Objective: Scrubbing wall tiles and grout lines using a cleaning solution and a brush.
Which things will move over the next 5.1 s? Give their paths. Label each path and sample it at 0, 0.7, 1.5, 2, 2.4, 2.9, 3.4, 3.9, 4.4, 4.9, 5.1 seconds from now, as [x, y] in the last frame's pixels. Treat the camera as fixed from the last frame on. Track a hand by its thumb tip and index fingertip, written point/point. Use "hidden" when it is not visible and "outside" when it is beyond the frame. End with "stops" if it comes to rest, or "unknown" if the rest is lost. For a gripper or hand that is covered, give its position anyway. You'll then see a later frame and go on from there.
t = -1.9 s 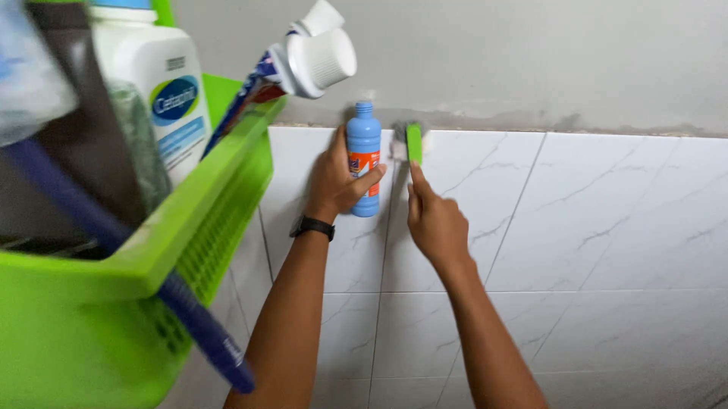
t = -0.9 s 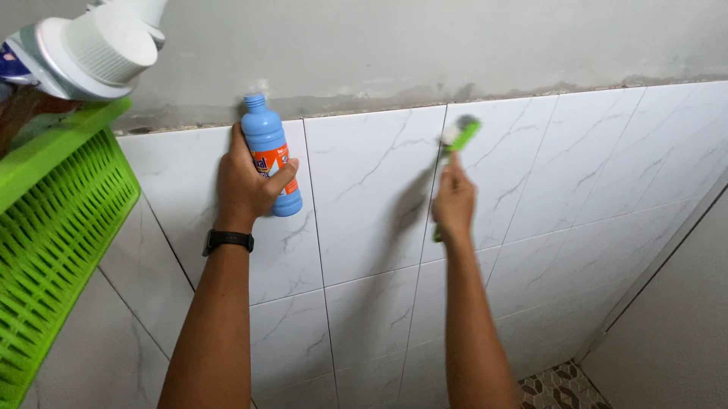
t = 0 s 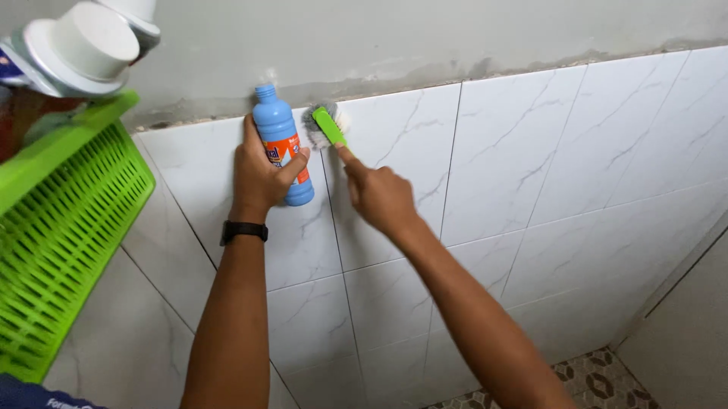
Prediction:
green scrub brush: [337, 139] [325, 120] [364, 155] [390, 138] [430, 130] [337, 146] [339, 183] [368, 236] [381, 179] [404, 115] [402, 151]
right hand: [352, 179]/[339, 145] [336, 159]/[324, 128] [377, 190]/[367, 158] [389, 174]/[390, 148] [427, 161]/[432, 136] [349, 192]/[344, 145] [344, 225]/[342, 186] [365, 268]/[367, 235] [383, 217]/[384, 183] [407, 159]/[404, 123] [407, 191]/[404, 159]

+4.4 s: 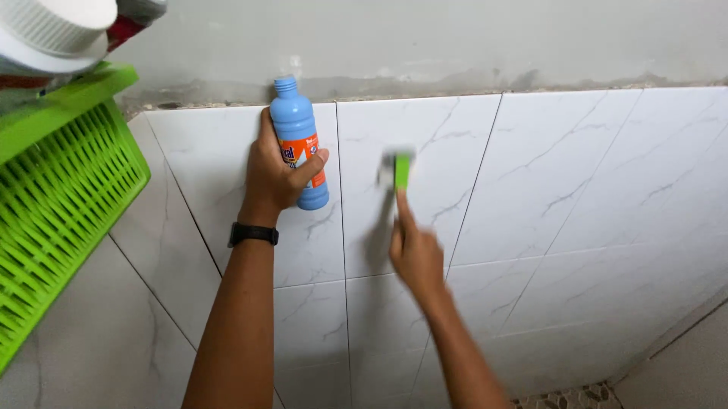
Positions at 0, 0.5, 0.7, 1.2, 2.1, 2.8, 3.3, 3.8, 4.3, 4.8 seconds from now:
blue cleaner bottle with orange label: [299, 144] [301, 141] [294, 143] [296, 142] [309, 147] [305, 150] [299, 148] [263, 141] stops
green scrub brush: [402, 185] [436, 120] [428, 158] [460, 128] [478, 156] [424, 148] [535, 129] [517, 124] [355, 118] [353, 170]
left hand: [325, 151]/[293, 115] [328, 146]/[293, 105] [323, 146]/[285, 111] [324, 146]/[291, 114] [334, 150]/[302, 122] [333, 153]/[297, 121] [328, 152]/[291, 120] [292, 145]/[256, 109] [295, 148]/[257, 111] [295, 150]/[259, 113]
right hand: [399, 225]/[404, 189] [433, 167]/[435, 129] [428, 202]/[430, 167] [453, 174]/[456, 138] [478, 194]/[481, 161] [421, 187]/[422, 165] [513, 155]/[505, 147] [505, 158]/[512, 130] [355, 171]/[354, 121] [351, 213]/[355, 172]

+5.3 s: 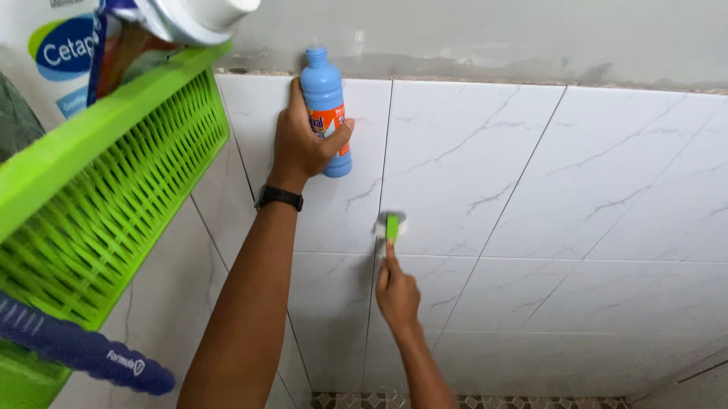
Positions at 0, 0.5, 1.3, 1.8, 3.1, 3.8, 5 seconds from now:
green scrub brush: [391, 237] [420, 211] [440, 223] [451, 238] [477, 240] [406, 108] [396, 153]
right hand: [384, 267]/[390, 240] [416, 241]/[423, 216] [434, 251]/[439, 229] [442, 262]/[450, 242] [469, 265]/[476, 244] [404, 164]/[406, 120] [389, 194]/[395, 156]

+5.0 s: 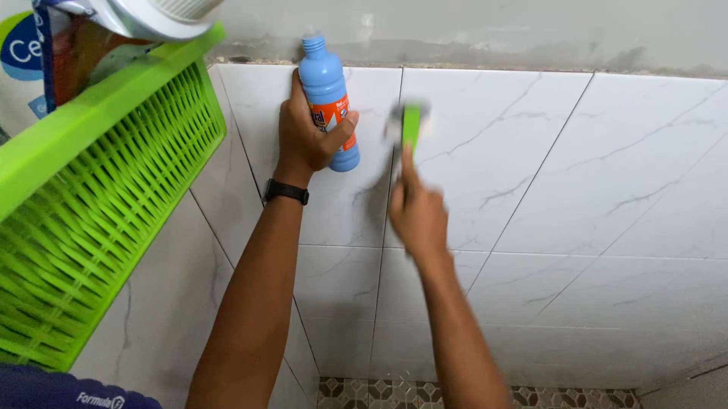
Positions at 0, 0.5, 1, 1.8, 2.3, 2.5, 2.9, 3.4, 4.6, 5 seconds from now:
blue cleaner bottle with orange label: [329, 106] [330, 102] [329, 103] [326, 107] [329, 110] [331, 110] [331, 106] [328, 107] [361, 205] [353, 208]
green scrub brush: [409, 141] [409, 221] [433, 227] [435, 232] [455, 191] [461, 198] [492, 144] [539, 99] [500, 189] [466, 269]
left hand: [354, 113]/[328, 73] [354, 110]/[329, 70] [354, 111]/[326, 74] [352, 114]/[324, 75] [354, 118]/[329, 79] [357, 118]/[333, 82] [358, 114]/[332, 85] [354, 119]/[331, 93] [380, 210]/[358, 186] [375, 212]/[364, 207]
right hand: [401, 183]/[408, 143] [406, 253]/[409, 224] [424, 259]/[431, 235] [430, 260]/[437, 235] [449, 224]/[457, 194] [454, 227]/[459, 203] [483, 182]/[490, 151] [524, 143]/[535, 106] [491, 212]/[499, 191] [468, 275]/[469, 258]

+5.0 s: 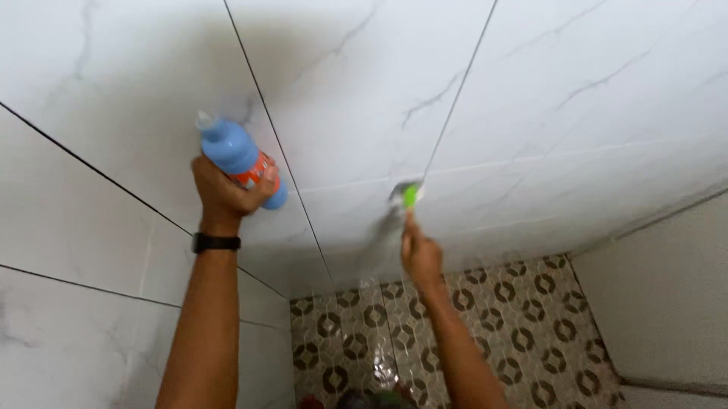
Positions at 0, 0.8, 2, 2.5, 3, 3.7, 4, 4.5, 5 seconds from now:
blue cleaner bottle with orange label: [242, 161] [252, 154] [260, 149] [262, 148] [261, 153] [249, 151] [242, 150] [248, 149] [241, 154]
green scrub brush: [409, 207] [401, 171] [364, 219] [344, 211] [327, 82] [324, 90] [341, 224] [374, 221] [420, 105]
left hand: [276, 163]/[260, 156] [282, 158]/[260, 142] [290, 160]/[260, 128] [288, 158]/[262, 128] [287, 159]/[260, 126] [276, 158]/[246, 126] [271, 160]/[240, 128] [275, 159]/[249, 130] [267, 163]/[245, 136]
right hand: [412, 214]/[414, 194] [397, 199]/[397, 180] [364, 244]/[360, 262] [348, 231]/[345, 251] [328, 129]/[325, 168] [329, 138]/[328, 181] [344, 244]/[340, 270] [377, 241]/[377, 266] [420, 159]/[420, 127]

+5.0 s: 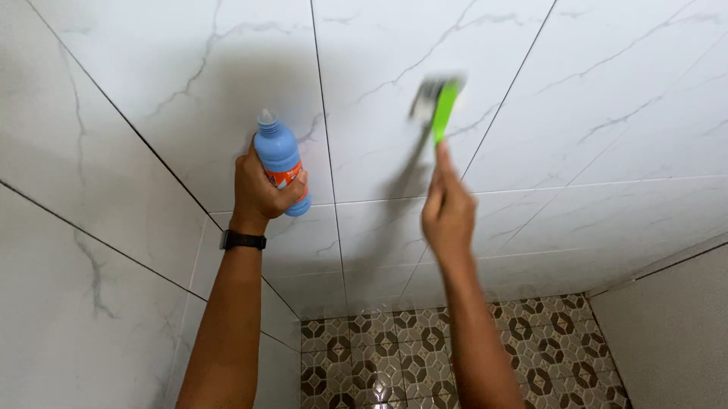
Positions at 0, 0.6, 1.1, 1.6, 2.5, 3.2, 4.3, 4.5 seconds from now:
blue cleaner bottle with orange label: [282, 165] [282, 163] [274, 156] [281, 157] [291, 157] [301, 159] [311, 156] [314, 156]
green scrub brush: [440, 127] [463, 91] [458, 141] [436, 237] [489, 196] [499, 188] [438, 174] [368, 179]
left hand: [304, 173]/[286, 149] [305, 168]/[286, 143] [299, 168]/[284, 153] [305, 161]/[290, 149] [314, 169]/[298, 146] [326, 168]/[303, 139] [335, 164]/[314, 139] [335, 166]/[313, 135]
right hand: [439, 174]/[440, 146] [458, 143]/[463, 106] [460, 178]/[461, 154] [435, 256]/[439, 237] [473, 215]/[488, 203] [482, 212]/[497, 196] [420, 205]/[435, 182] [371, 211]/[371, 185]

